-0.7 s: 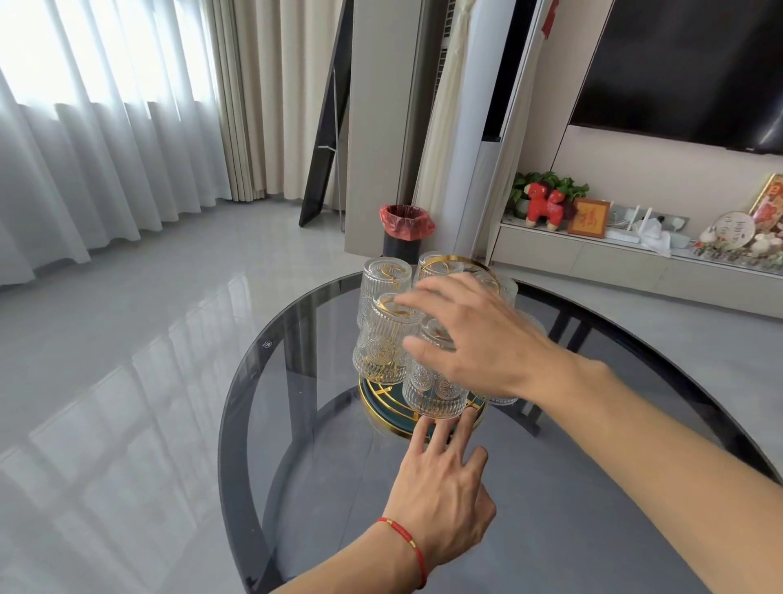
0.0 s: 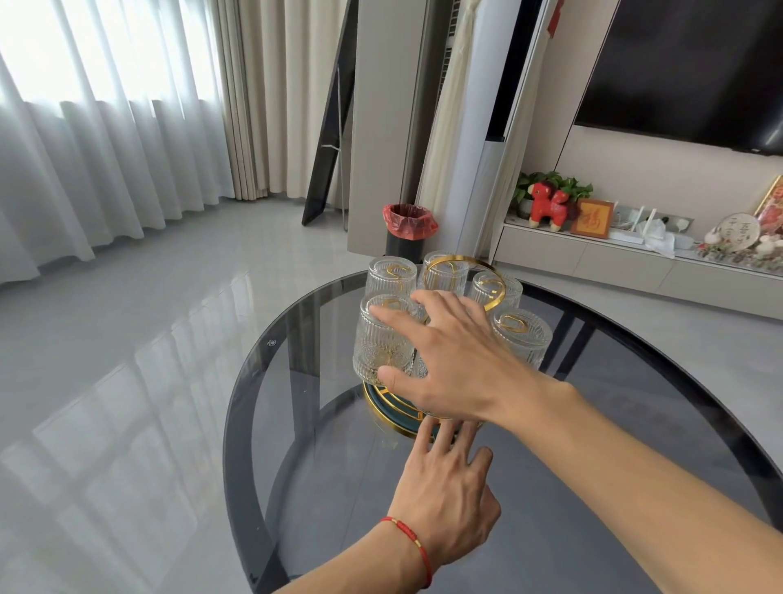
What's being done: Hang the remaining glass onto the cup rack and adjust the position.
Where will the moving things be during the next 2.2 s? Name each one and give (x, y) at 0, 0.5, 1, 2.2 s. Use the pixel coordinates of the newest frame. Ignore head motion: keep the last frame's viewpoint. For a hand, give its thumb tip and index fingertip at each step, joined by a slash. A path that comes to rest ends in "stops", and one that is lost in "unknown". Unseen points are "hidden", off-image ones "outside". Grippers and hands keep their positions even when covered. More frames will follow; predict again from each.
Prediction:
right hand: (380, 364)/(374, 299) (396, 365)/(387, 295) (455, 364)/(444, 313) (473, 391)/(448, 336)

